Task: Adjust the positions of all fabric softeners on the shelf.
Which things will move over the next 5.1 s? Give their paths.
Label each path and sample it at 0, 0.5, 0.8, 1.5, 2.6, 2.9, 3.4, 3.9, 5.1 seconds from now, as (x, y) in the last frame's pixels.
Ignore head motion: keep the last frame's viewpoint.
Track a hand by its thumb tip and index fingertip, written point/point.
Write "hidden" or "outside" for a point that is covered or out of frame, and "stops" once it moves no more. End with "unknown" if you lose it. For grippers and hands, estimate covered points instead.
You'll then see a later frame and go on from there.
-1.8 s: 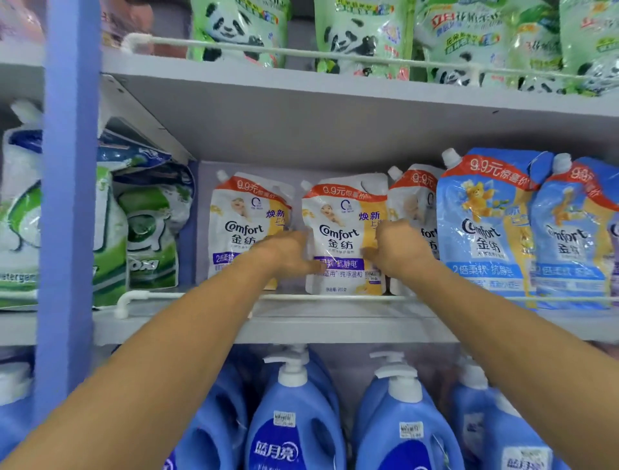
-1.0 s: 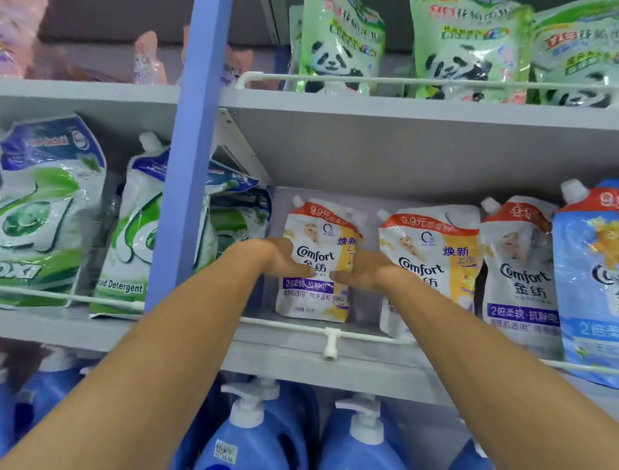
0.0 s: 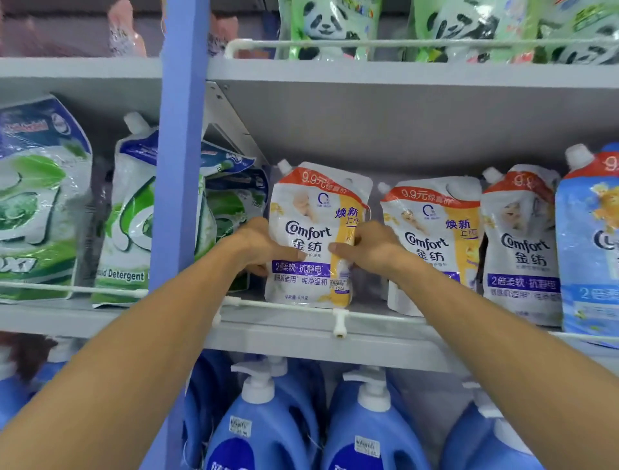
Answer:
white Comfort fabric softener pouch: (314, 237) (345, 234) (409, 241) (473, 245) (475, 240) stops
blue Comfort fabric softener pouch: (592, 247) (592, 247) (592, 247) (592, 247) (592, 247) (592, 247) (597, 250) (608, 248) (355, 227)
left hand: (306, 257)/(293, 246) (336, 258)/(316, 248) (407, 262)/(381, 253) (470, 267)/(441, 256) (561, 304)/(477, 260) outside/(580, 268) outside/(553, 284) outside/(599, 280) (341, 265)/(311, 269)
right hand: (329, 244)/(340, 250) (369, 245)/(385, 256) (438, 252)/(446, 258) (488, 254)/(516, 263) (576, 314)/(570, 291) outside outside outside (362, 267)/(386, 275)

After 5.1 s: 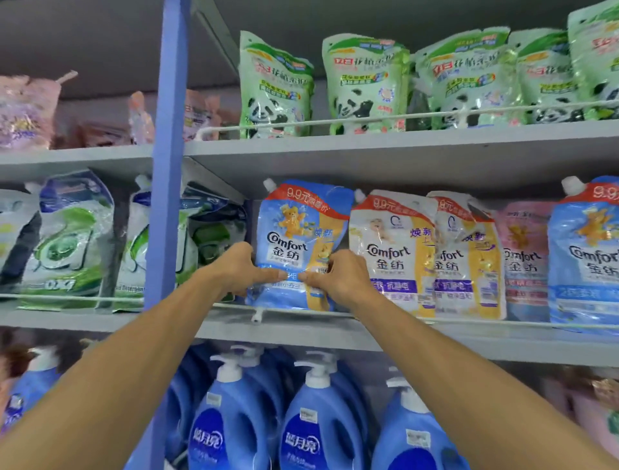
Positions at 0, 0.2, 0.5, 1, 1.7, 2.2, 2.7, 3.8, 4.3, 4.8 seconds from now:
blue Comfort fabric softener pouch: (590, 254) (590, 254) (590, 254) (590, 254) (590, 254) (590, 254) (590, 254) (579, 256) (482, 249) (357, 244)
left hand: (284, 276)/(265, 280) (282, 286)/(267, 278) (280, 285)/(276, 273) (278, 284)/(274, 274) (275, 279)/(263, 269) (354, 296)/(323, 296) (522, 278)/(479, 269) (602, 291)/(546, 276) (485, 276)/(465, 265) (349, 274)/(338, 267)
right hand: (300, 277)/(319, 282) (290, 283)/(304, 279) (290, 280)/(304, 267) (290, 281)/(305, 267) (274, 285)/(288, 281) (360, 299)/(378, 300) (563, 279)/(579, 274) (617, 288)/outside (508, 278)/(537, 281) (371, 267)/(400, 274)

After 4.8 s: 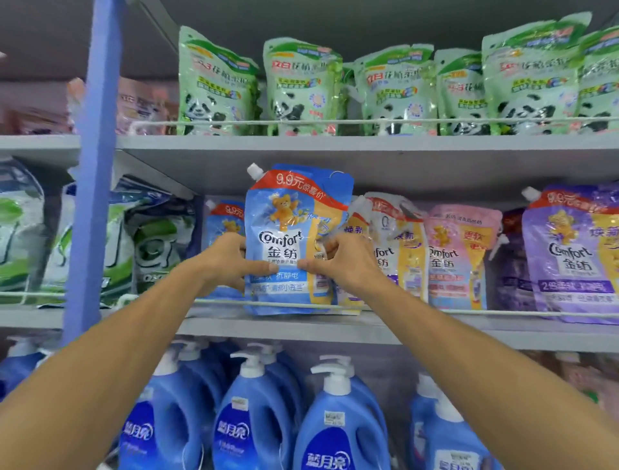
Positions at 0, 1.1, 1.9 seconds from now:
blue Comfort fabric softener pouch: (292, 240) (235, 251) (233, 249)
left hand: (279, 269)/(272, 262) (217, 271)/(216, 262) (214, 267)/(205, 269)
right hand: (299, 262)/(325, 269) (234, 268)/(245, 265) (234, 266)/(247, 271)

